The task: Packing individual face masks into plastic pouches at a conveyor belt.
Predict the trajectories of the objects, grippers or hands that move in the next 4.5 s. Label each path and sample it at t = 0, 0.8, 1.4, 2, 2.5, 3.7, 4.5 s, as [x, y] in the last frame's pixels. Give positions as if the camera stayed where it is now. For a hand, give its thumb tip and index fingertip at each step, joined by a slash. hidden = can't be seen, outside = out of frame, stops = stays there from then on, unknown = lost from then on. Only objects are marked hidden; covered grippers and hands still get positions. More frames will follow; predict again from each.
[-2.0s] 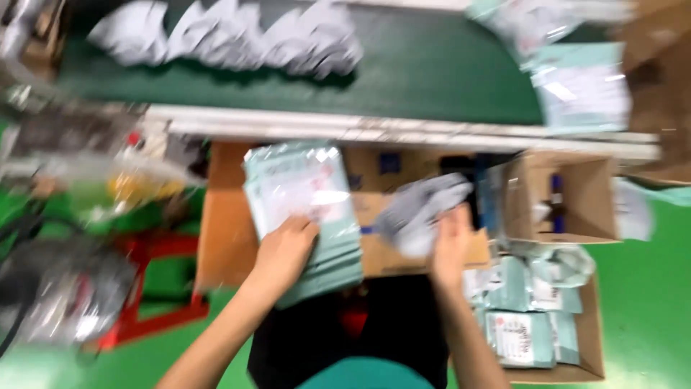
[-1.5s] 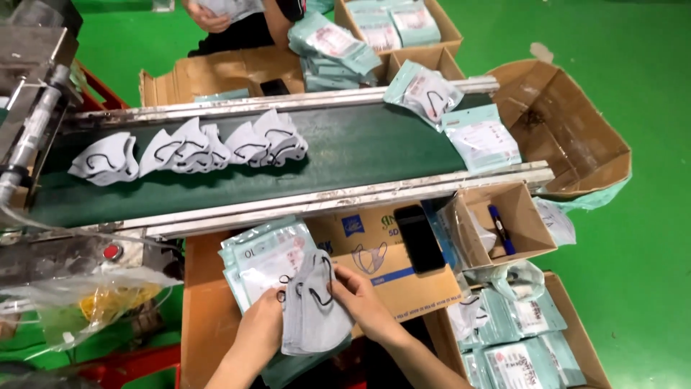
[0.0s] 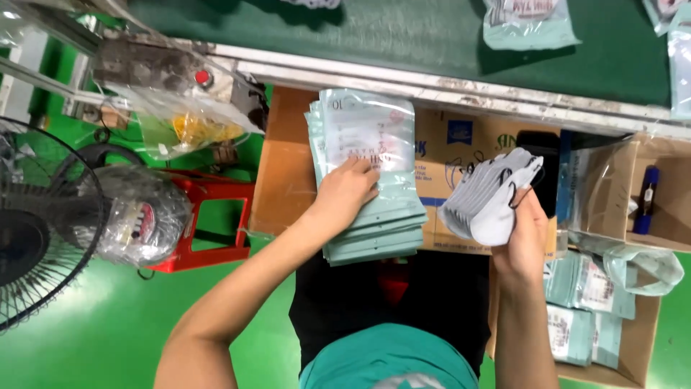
stack of grey masks: [491, 198] [463, 196] [476, 197] [471, 198] [416, 206] [459, 189] [445, 166]
teal plastic pouch: [367, 146] [371, 149] [360, 150] [365, 146] [376, 138] [480, 144] [467, 166]
left hand: [374, 193]/[372, 182] [371, 182]/[375, 177] [352, 197]/[354, 191] [376, 186]/[380, 185] [395, 184]/[396, 171] [437, 172]/[461, 164] [498, 282]/[494, 274]
right hand: [522, 192]/[506, 189] [492, 188]/[476, 173] [509, 192]/[490, 178] [497, 193]/[482, 178] [444, 207]/[449, 184] [515, 199]/[527, 189] [498, 220]/[497, 209]

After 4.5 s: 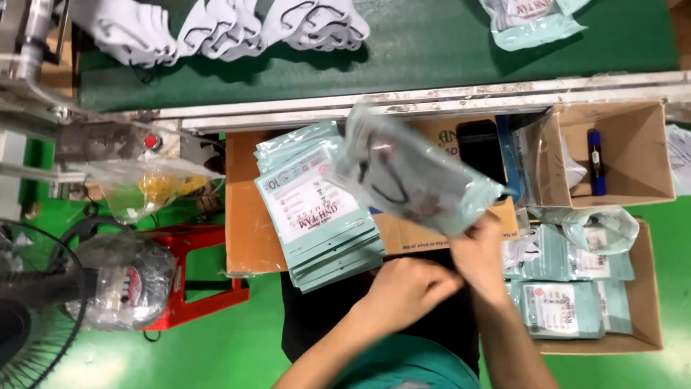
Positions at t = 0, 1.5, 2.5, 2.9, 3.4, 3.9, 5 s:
stack of grey masks: [405, 175] [472, 246] [573, 35] stops
teal plastic pouch: [416, 173] [472, 244] [572, 38] stops
stack of grey masks: [316, 22] [316, 22] [316, 22] [316, 22] [316, 22] [316, 22] [408, 22]
left hand: [450, 278]/[447, 271] [398, 281]/[399, 270] [247, 273]/[246, 270] [252, 267]/[251, 260] [250, 267]/[250, 261] [245, 268]/[246, 264] [423, 34]/[435, 11]
right hand: [444, 219]/[440, 209] [469, 253]/[480, 265] [537, 222]/[541, 215] [519, 236]/[533, 227] [518, 238]/[532, 228] [517, 239]/[531, 229] [488, 250]/[498, 228]

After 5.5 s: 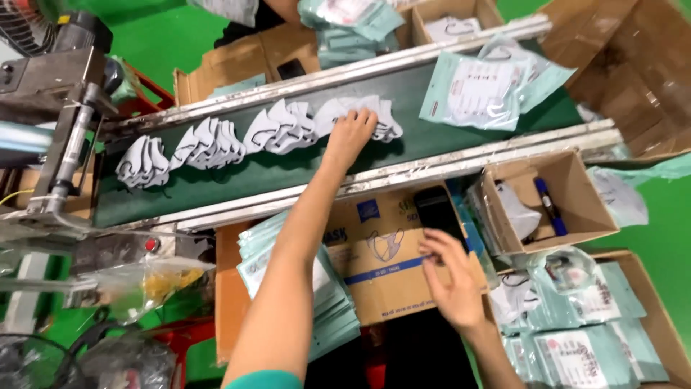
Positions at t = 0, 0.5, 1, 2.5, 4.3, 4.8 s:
stack of grey masks: [358, 119] [446, 284] [422, 270] [345, 295] hidden [344, 362]
teal plastic pouch: [265, 281] [265, 281] [265, 281] [298, 248] hidden [341, 340]
left hand: [363, 129]/[370, 116] [416, 288]/[430, 257] [419, 294]/[394, 237] [304, 297]/[303, 281] unknown
right hand: [425, 263]/[423, 242] [433, 284]/[430, 247] [413, 293]/[432, 225] [354, 284]/[355, 272] unknown

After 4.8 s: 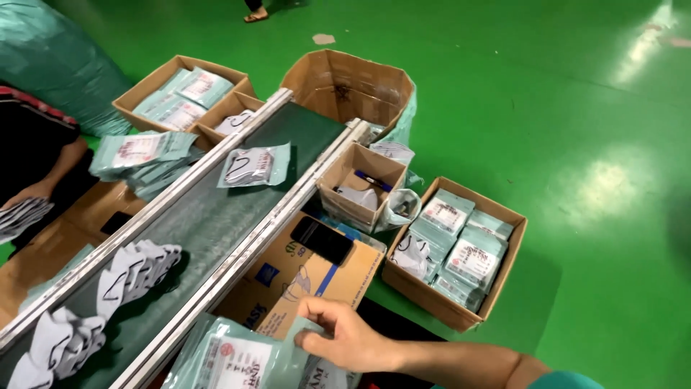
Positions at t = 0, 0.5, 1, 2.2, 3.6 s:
stack of grey masks: [322, 374] [305, 385] [227, 187] [227, 187] hidden
teal plastic pouch: [308, 362] [299, 381] [234, 188] [234, 188] hidden
stack of grey masks: [138, 270] [138, 270] [138, 270] [184, 225] [307, 293]
pile of teal pouches: [229, 357] [229, 357] outside outside outside
right hand: [298, 342]/[304, 339] [300, 364]/[295, 352] [261, 323]/[246, 296] [331, 327]/[321, 328] [324, 284]/[312, 274]

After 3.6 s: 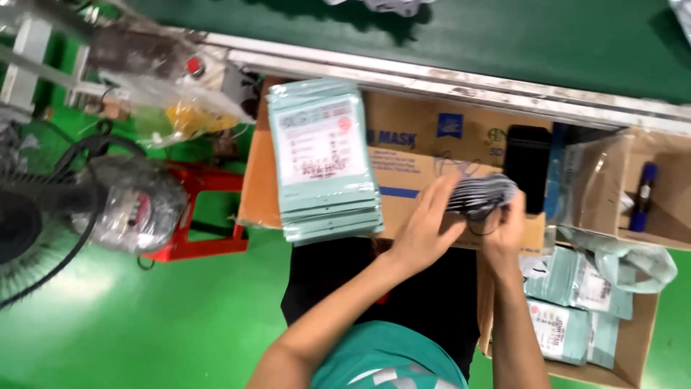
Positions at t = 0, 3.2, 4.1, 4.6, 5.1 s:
stack of grey masks: [480, 194] [451, 219] outside outside hidden
teal plastic pouch: [321, 149] [452, 210] outside outside hidden
stack of grey masks: hidden hidden outside outside [461, 119]
left hand: [454, 221]/[448, 171] [392, 171]/[396, 166] outside outside [450, 120]/[456, 128]
right hand: [488, 202]/[493, 182] [456, 208]/[460, 202] [539, 149]/[556, 126] [526, 66]/[537, 48] [463, 161]/[517, 110]

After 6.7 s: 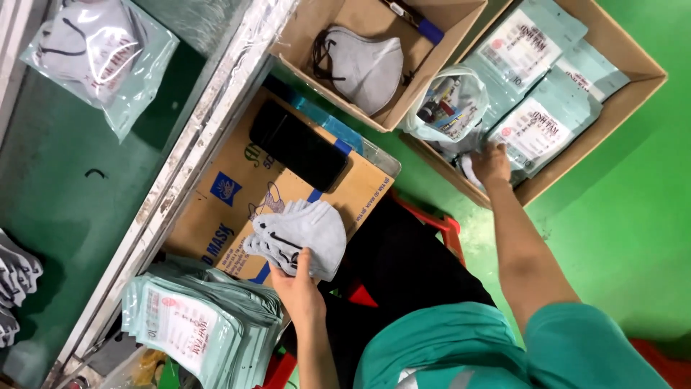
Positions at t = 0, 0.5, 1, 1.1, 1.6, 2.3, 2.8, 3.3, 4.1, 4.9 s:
stack of grey masks: [297, 238] [334, 213] [258, 260] [281, 234] [311, 250] [285, 240] [269, 233] [221, 343] [213, 304] [234, 262]
teal plastic pouch: [186, 333] [186, 333] [186, 333] [186, 333] [186, 333] [186, 333] [186, 314] [182, 305] [178, 224] [258, 226]
single grey mask: [471, 169] [494, 156] [346, 74] [360, 56] [303, 133] hidden hidden hidden hidden hidden
left hand: [304, 250]/[283, 236] [336, 231]/[315, 209] [268, 271]/[239, 262] [291, 255]/[264, 242] [306, 277]/[269, 241] [299, 246]/[243, 233] [199, 384]/[187, 383] [205, 367]/[190, 363] outside [290, 300]/[286, 278]
right hand: [472, 151]/[486, 143] [489, 187]/[553, 146] [350, 79]/[344, 53] [386, 44]/[383, 9] [341, 160]/[333, 151] [304, 261]/[263, 210] [266, 219]/[267, 215] [210, 336]/[200, 322] [224, 291]/[219, 279] [295, 249]/[296, 255]

